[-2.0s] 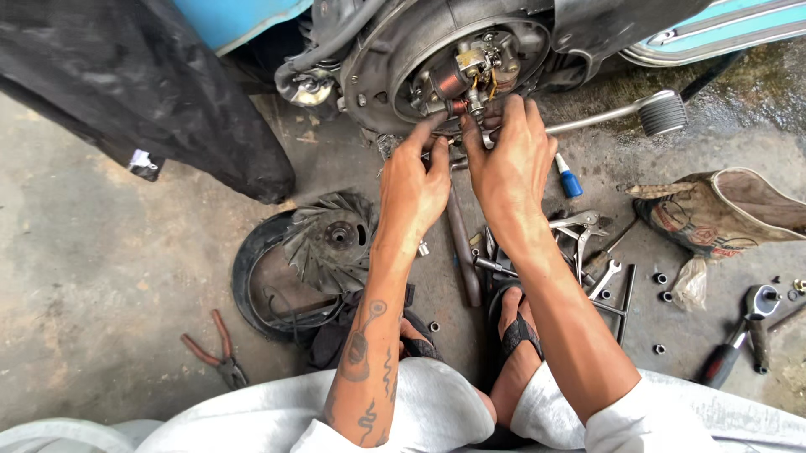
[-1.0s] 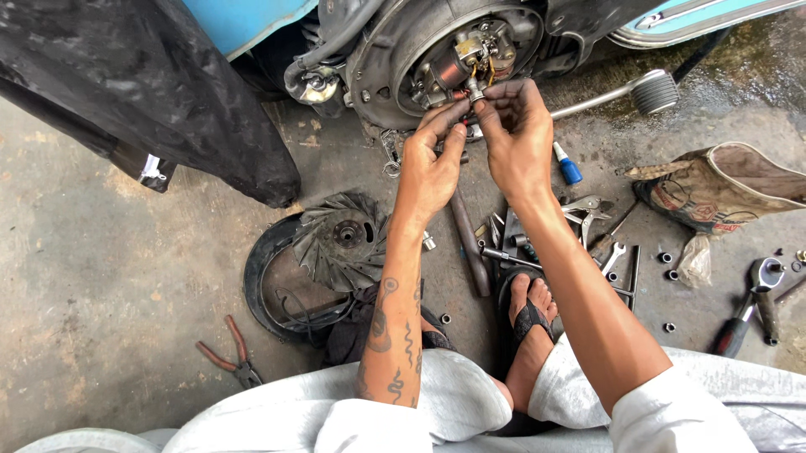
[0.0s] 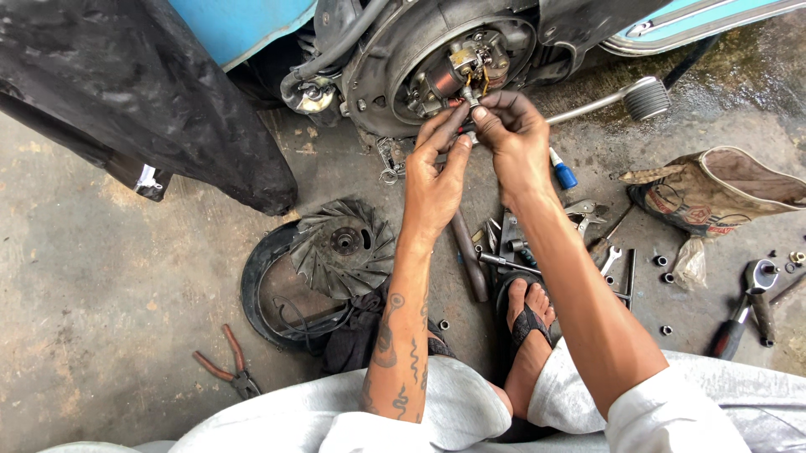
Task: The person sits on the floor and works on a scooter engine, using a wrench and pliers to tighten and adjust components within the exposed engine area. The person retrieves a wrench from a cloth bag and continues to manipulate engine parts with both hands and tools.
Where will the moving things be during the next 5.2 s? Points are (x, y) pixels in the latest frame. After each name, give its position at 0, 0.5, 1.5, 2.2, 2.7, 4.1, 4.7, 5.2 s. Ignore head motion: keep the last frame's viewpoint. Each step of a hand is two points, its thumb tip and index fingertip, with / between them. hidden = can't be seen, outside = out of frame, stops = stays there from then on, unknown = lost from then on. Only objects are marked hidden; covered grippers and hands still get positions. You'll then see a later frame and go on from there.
small silver hex nut: (474, 104) (472, 105) (476, 129) (580, 188) (613, 209) (616, 208) (481, 134) (472, 103)
left hand: (467, 144)/(467, 109) (459, 143)/(466, 117) (470, 142)/(469, 117) (583, 201)/(576, 176) (627, 218)/(624, 197) (626, 215)/(627, 197) (452, 158)/(455, 146) (438, 153)/(442, 145)
right hand: (475, 116)/(483, 108) (471, 126)/(480, 107) (469, 147)/(478, 123) (575, 210)/(571, 197) (598, 228)/(596, 211) (602, 232)/(603, 216) (480, 151)/(492, 131) (464, 117)/(483, 105)

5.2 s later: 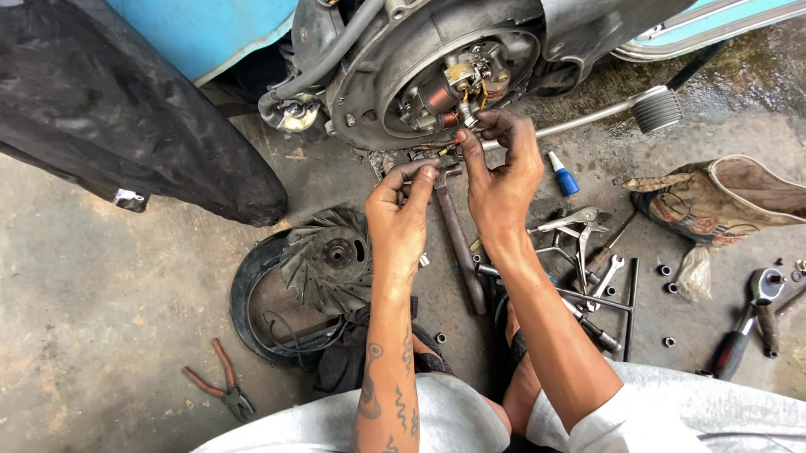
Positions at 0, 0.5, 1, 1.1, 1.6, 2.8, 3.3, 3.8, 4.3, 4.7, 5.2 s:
right hand: (462, 135)/(483, 123) (456, 132)/(476, 128) (485, 129)/(450, 141) (501, 124)/(447, 142) (474, 113)/(468, 137) (467, 117)/(449, 139) (480, 114)/(473, 135) (461, 125)/(462, 154) (483, 118)/(450, 137) (455, 119)/(455, 146) (475, 117)/(460, 136)

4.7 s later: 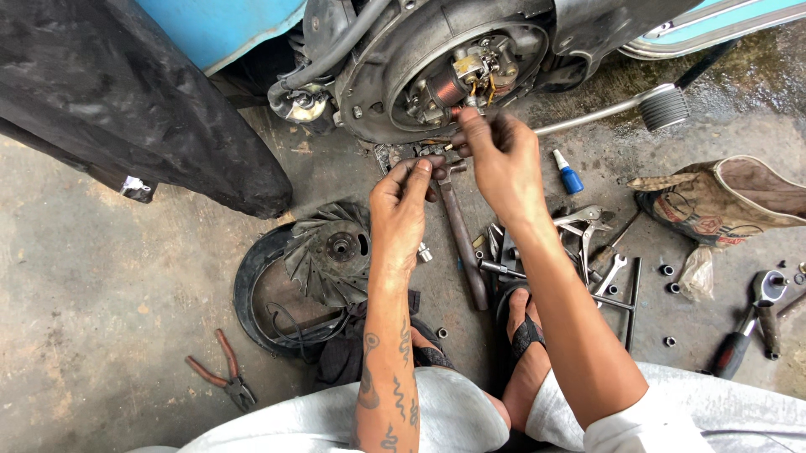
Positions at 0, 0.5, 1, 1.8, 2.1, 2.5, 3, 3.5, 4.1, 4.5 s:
small silver hex nut: (476, 112) (475, 111) (486, 122) (443, 215) (431, 243) (416, 276) (448, 241) (491, 195) (488, 115) (479, 115)
left hand: (429, 167)/(443, 163) (430, 166)/(443, 163) (454, 171)/(462, 157) (428, 183)/(426, 174) (325, 246)/(321, 238) (411, 291)/(413, 286) (445, 273)/(445, 282) (460, 219)/(464, 206) (462, 157)/(473, 132) (466, 146)/(472, 120)
right hand: (460, 111)/(459, 138) (480, 109)/(464, 128) (473, 136)/(490, 129) (425, 201)/(421, 174) (330, 265)/(336, 253) (414, 303)/(423, 293) (453, 291)/(450, 276) (491, 213)/(501, 205) (482, 134)/(500, 114) (478, 135)/(490, 121)

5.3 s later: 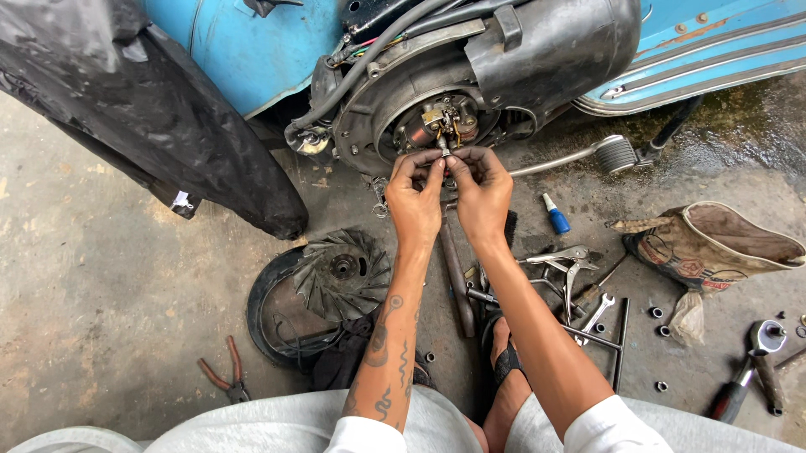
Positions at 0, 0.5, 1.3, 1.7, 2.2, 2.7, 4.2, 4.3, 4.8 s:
left hand: (441, 167)/(439, 158) (439, 166)/(437, 160) (436, 167)/(435, 163) (444, 161)/(442, 158) (444, 155)/(442, 148) stops

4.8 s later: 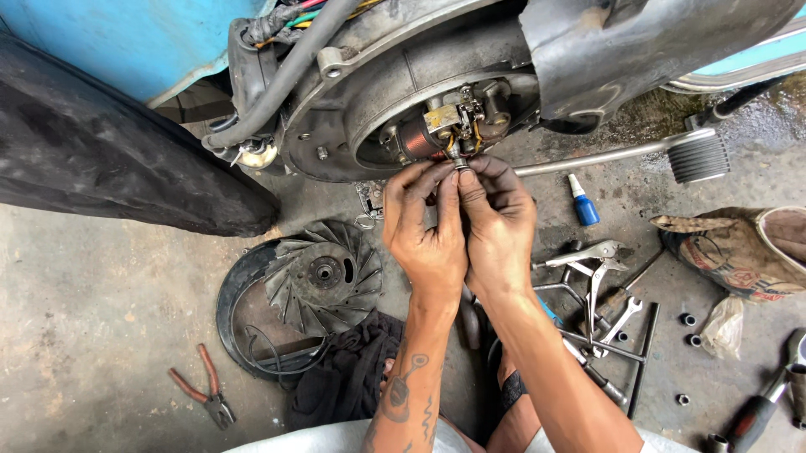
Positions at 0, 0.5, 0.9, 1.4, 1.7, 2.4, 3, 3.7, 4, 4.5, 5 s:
small silver hex nut: (461, 164) (460, 163) (455, 165) (454, 164) (456, 163) (455, 174) (452, 165) (454, 169) (459, 166) (454, 172) (450, 179)
left hand: (450, 176)/(448, 173) (453, 177)/(453, 172) (450, 179)/(448, 176) (446, 178)/(444, 173) (447, 177)/(449, 173) (420, 215)/(441, 177) (404, 215)/(414, 188) (412, 202)/(431, 187) (402, 215)/(424, 194) (382, 228)/(402, 208) (447, 196)/(446, 185)
right hand: (465, 182)/(465, 176) (469, 181)/(467, 177) (466, 172)/(469, 169) (469, 166)/(465, 171) (472, 172)/(471, 170) (440, 196)/(477, 198) (441, 181)/(455, 197) (441, 196)/(467, 182) (449, 178)/(470, 188) (455, 172)/(450, 189) (461, 190)/(462, 186)

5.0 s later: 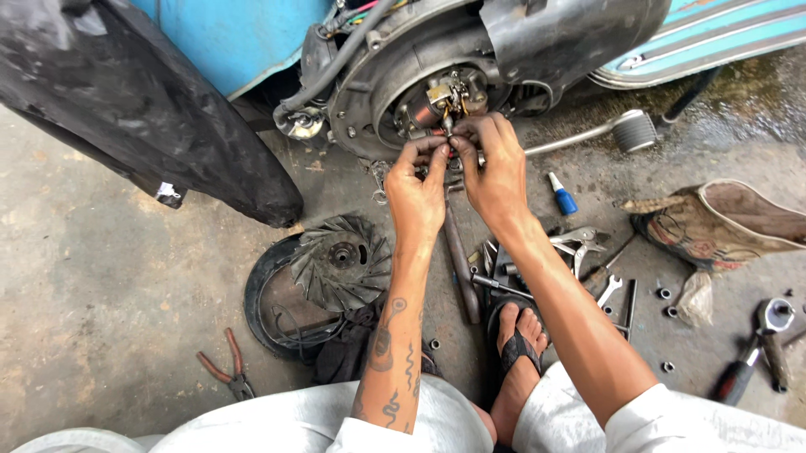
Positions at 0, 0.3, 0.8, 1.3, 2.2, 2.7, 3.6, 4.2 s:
silver locking pliers: (576, 245) (576, 245) (576, 245) (576, 245) (574, 244) (495, 257) (491, 194) (470, 189)
left hand: (447, 150)/(446, 142) (447, 146)/(446, 139) (433, 160)/(442, 147) (448, 269)/(446, 266) (473, 271)/(475, 269) (493, 240)/(502, 246) (446, 171)/(442, 150) (437, 157)/(443, 126)
right hand: (457, 142)/(457, 137) (458, 140)/(460, 140) (464, 149)/(475, 170) (487, 267)/(486, 267) (578, 265)/(583, 277) (509, 262)/(530, 288) (499, 263)/(483, 231) (466, 261)/(459, 249)

